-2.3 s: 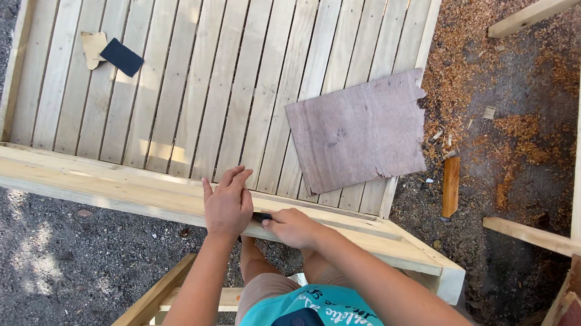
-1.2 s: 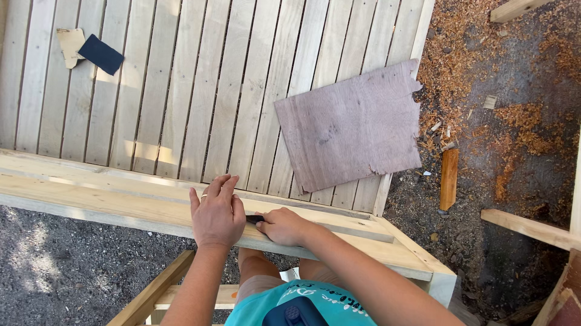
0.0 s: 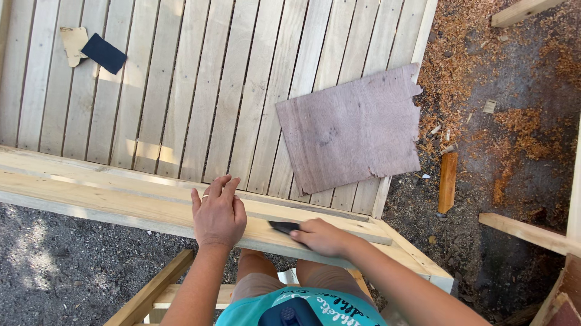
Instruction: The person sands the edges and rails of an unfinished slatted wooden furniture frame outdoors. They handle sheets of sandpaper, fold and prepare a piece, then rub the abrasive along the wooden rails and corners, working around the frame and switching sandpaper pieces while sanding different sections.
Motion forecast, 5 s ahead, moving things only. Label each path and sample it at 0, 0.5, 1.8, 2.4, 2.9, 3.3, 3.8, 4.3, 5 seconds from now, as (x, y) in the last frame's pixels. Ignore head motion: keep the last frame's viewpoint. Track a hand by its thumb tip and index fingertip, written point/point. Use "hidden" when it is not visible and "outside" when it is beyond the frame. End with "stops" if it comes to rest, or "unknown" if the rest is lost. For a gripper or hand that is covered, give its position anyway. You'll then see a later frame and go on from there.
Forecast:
folded black sandpaper piece: (285, 227) (284, 236) (397, 244) (388, 241) (407, 250) (400, 241) (416, 249) (324, 230) (326, 227)
left hand: (234, 199)/(236, 180) (239, 196)/(239, 178) (363, 230)/(356, 218) (359, 236)/(356, 213) (357, 239)/(355, 217) (356, 237)/(355, 217) (352, 231)/(358, 209) (248, 188)/(249, 168) (136, 177)/(135, 156)
right hand: (295, 234)/(308, 244) (299, 248)/(301, 247) (407, 252)/(411, 257) (396, 246)/(402, 257) (417, 255)/(425, 270) (407, 246)/(414, 260) (423, 255)/(429, 268) (333, 241)/(345, 254) (326, 236)/(339, 249)

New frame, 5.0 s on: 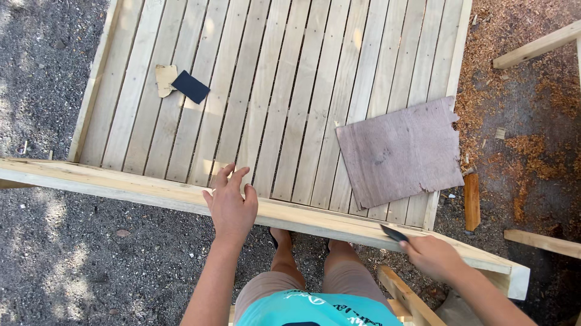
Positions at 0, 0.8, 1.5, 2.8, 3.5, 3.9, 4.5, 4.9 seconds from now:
folded black sandpaper piece: (395, 235) (315, 180) (315, 225) (269, 220) (274, 230) (320, 238) (301, 234) (352, 238)
left hand: (248, 187)/(245, 169) (312, 185)/(309, 185) (314, 228)/(304, 236) (275, 222)/(266, 235) (269, 231)/(263, 242) (313, 236)/(309, 244) (295, 235)/(277, 241) (347, 240)/(336, 250)
right hand: (398, 242)/(408, 255) (345, 189)/(337, 189) (420, 230)/(422, 227) (417, 232)/(413, 230) (416, 233)/(412, 230) (419, 235)/(418, 228) stops

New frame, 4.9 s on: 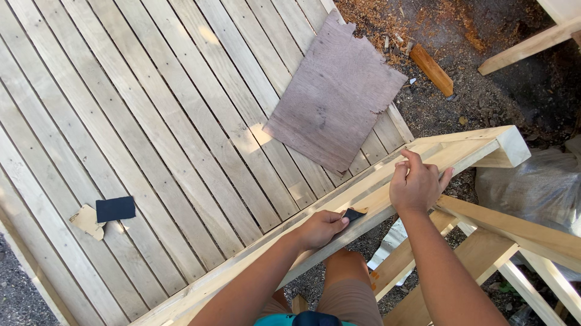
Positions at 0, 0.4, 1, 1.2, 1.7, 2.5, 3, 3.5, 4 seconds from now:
folded black sandpaper piece: (352, 216) (317, 244) (352, 215) (313, 244) (360, 219) (329, 222) (425, 163) (320, 236) (400, 193)
left hand: (349, 222)/(347, 237) (313, 251)/(301, 262) (349, 218)/(349, 230) (309, 251)/(304, 265) (354, 226)/(353, 239) (330, 224)/(327, 240) (430, 163)/(424, 157) (322, 239)/(319, 253) (400, 201)/(395, 191)
right hand: (402, 164)/(400, 154) (400, 164)/(399, 154) (401, 166)/(399, 156) (400, 165)/(399, 156) (400, 165)/(399, 156) (398, 165)/(394, 159) (504, 139)/(488, 130) (503, 109)/(483, 103) (473, 107)/(450, 104)

